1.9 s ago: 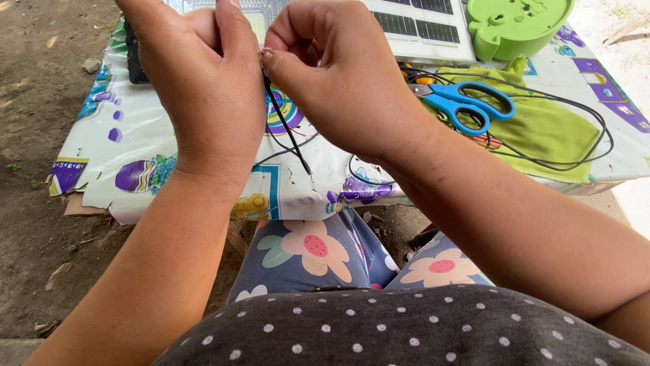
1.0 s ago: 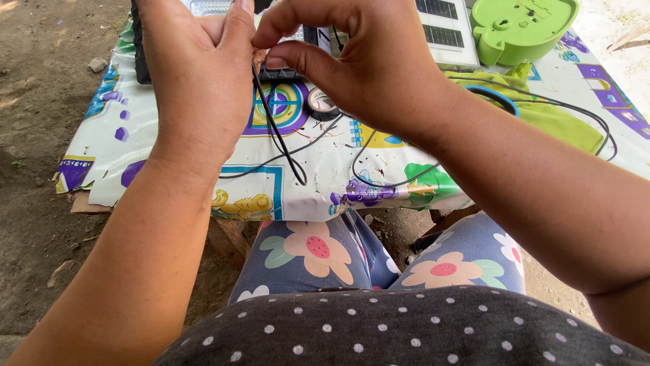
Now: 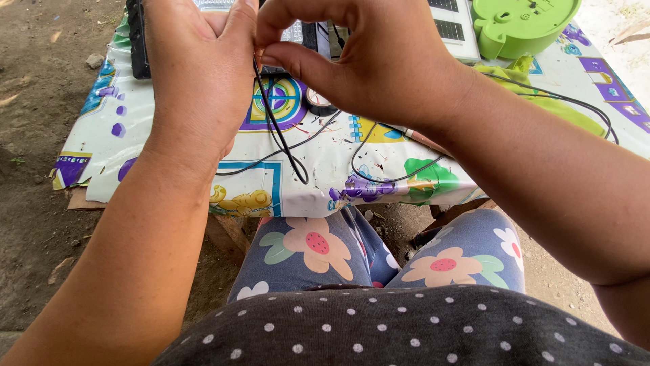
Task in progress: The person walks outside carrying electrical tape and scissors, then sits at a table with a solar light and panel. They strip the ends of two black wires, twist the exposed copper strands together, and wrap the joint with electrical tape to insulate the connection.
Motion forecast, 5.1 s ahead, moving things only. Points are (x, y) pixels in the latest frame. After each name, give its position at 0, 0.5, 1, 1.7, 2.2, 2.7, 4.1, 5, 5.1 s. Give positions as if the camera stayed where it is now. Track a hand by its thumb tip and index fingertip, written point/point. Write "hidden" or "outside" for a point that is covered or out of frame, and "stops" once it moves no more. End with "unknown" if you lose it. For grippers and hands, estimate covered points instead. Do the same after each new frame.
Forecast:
joined black wires: (272, 116) (274, 113) (270, 109) (276, 120) (283, 146) (259, 120) (247, 154) (234, 145) (229, 142)
piece of black electrical tape: hidden hidden outside outside outside (224, 1) (201, 57) (178, 35) (169, 30)
left hand: outside outside outside outside (233, 22)/outside (214, 15)/outside (204, 63)/(165, 49) (175, 38)/(130, 30) (170, 34)/(125, 26)
right hand: (282, 62)/(279, 45) (287, 55)/(281, 47) (303, 55)/(278, 41) (302, 62)/(289, 46) (274, 64)/(282, 73) (268, 70)/(272, 49) (226, 107)/(227, 97) (227, 90)/(233, 101) (217, 84)/(219, 87)

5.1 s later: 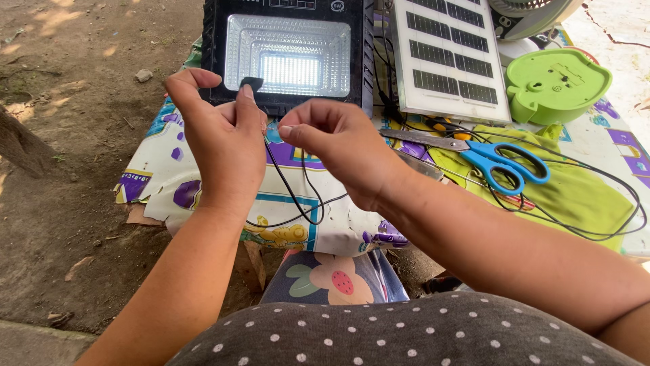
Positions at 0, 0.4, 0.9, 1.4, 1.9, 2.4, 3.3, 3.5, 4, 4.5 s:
joined black wires: (284, 181) (285, 175) (292, 171) (303, 176) (310, 153) (323, 162) (339, 158) (339, 162) (323, 163) (325, 166)
piece of black electrical tape: (251, 83) (252, 78) (260, 79) (263, 79) (252, 73) (278, 87) (304, 97) (305, 97) (324, 101) (296, 90)
left hand: (251, 86)/(218, 78) (254, 82)/(221, 72) (259, 80)/(228, 68) (263, 81)/(230, 73) (257, 90)/(253, 84) (276, 96)/(296, 111) (302, 105)/(305, 108) (304, 103)/(305, 102) (318, 102)/(268, 71) (301, 100)/(258, 80)
right hand: (285, 132)/(285, 134) (283, 135)/(282, 124) (288, 127)/(288, 123) (296, 130)/(299, 123) (305, 112)/(314, 113) (314, 119)/(314, 114) (330, 120)/(334, 109) (331, 121)/(335, 113) (325, 106)/(328, 117) (322, 120)/(324, 116)

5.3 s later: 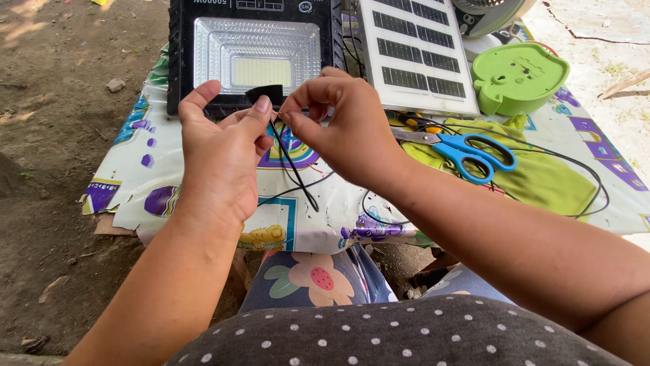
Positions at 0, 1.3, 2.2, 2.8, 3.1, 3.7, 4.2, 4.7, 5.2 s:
piece of black electrical tape: (265, 94) (281, 93) (269, 89) (270, 89) (268, 88) (268, 91) (266, 90) stops
left hand: (268, 104)/(220, 85) (279, 100)/(231, 74) (271, 97)/(239, 83) (267, 96)/(233, 82) (265, 98)/(236, 84) (269, 103)/(238, 86) (265, 99)/(228, 80) (259, 95)/(230, 76) (265, 98)/(218, 76)
right hand: (288, 121)/(291, 117) (292, 113)/(312, 115) (307, 109)/(299, 105) (294, 110)/(298, 112) (296, 115)/(289, 111) (300, 118)/(296, 105) (296, 98)/(292, 103) (294, 116)/(286, 108) (284, 111)/(286, 103)

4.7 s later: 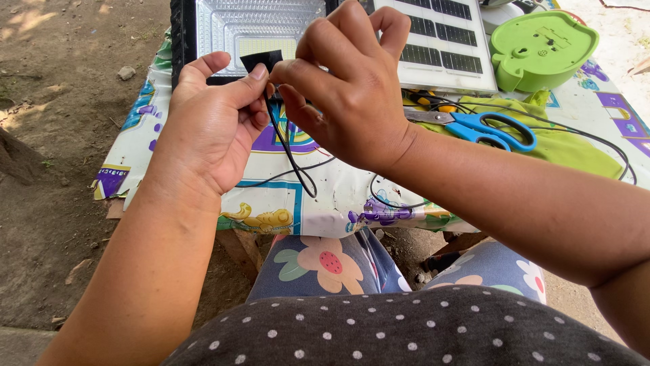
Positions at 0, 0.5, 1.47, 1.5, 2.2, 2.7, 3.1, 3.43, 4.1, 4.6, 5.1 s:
joined black wires: (286, 148) (288, 142) (292, 145) (292, 145) (301, 150) (295, 145) (298, 144) (298, 144) (295, 157) (304, 152) (307, 147)
piece of black electrical tape: (262, 61) (263, 64) (262, 66) (263, 67) (277, 86) (277, 76) (291, 80) (326, 47) (310, 89) (322, 92) (337, 77)
left hand: (259, 73)/(229, 54) (266, 75)/(216, 53) (263, 79)/(237, 47) (263, 79)/(236, 47) (281, 96)/(228, 42) (276, 89)/(224, 32) (286, 88)/(244, 38) (284, 92)/(255, 66) (279, 120)/(261, 83) (290, 110)/(286, 83) (292, 106)/(308, 91)
right hand: (294, 93)/(284, 84) (285, 89)/(286, 80) (295, 95)/(295, 87) (296, 95)/(296, 88) (289, 104)/(295, 119) (284, 88)/(284, 80) (296, 70)/(308, 77) (331, 44)/(338, 59) (324, 93)/(310, 107) (340, 95)/(319, 103) (351, 85)/(331, 95)

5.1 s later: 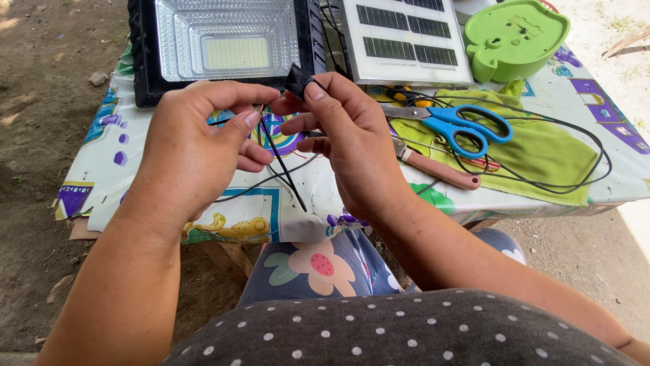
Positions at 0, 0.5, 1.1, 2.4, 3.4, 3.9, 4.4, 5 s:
joined black wires: (276, 155) (290, 153) (300, 156) (316, 149) (332, 147) (318, 147) (308, 146) (280, 134)
piece of black electrical tape: (299, 81) (302, 93) (293, 101) (292, 98) (313, 86) (304, 85) (289, 88) (295, 84)
left hand: (256, 112)/(273, 96) (267, 115)/(252, 62) (284, 119)/(280, 91) (292, 109)/(292, 112) (260, 102)/(265, 98) (285, 93)/(288, 89) (283, 100)/(277, 95) (289, 99)/(295, 87)
right hand: (314, 89)/(295, 100) (313, 93)/(309, 93) (308, 101)/(306, 108) (300, 100)/(302, 114) (315, 93)/(314, 96) (308, 92)/(308, 89) (292, 101)/(298, 103) (301, 95)/(305, 81)

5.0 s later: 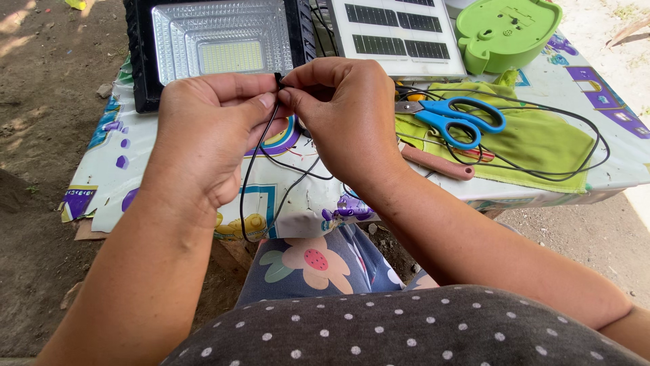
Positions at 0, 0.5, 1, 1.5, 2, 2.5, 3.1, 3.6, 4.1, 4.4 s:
joined black wires: (266, 130) (306, 133) (308, 137) (310, 130) (321, 131) (305, 133) (307, 136) (317, 135) (248, 131) (256, 139)
piece of black electrical tape: (278, 80) (265, 76) (271, 76) (269, 71) (273, 76) (263, 74) (266, 76) (258, 79) (241, 74) (253, 80)
left hand: (274, 96)/(280, 84) (269, 86)/(268, 80) (264, 87)/(261, 57) (262, 82)/(243, 12) (272, 85)/(267, 44) (265, 79)/(267, 69) (268, 83)/(269, 68) (269, 92)/(268, 72) (259, 80)/(260, 82) (264, 91)/(267, 86)
right hand: (284, 91)/(288, 77) (302, 88)/(283, 79) (282, 86)/(285, 73) (289, 83)/(282, 73) (288, 80)/(288, 86) (282, 82)/(285, 83) (277, 79)/(281, 86) (281, 82)/(281, 99) (263, 110)/(271, 83) (254, 112)/(276, 81)

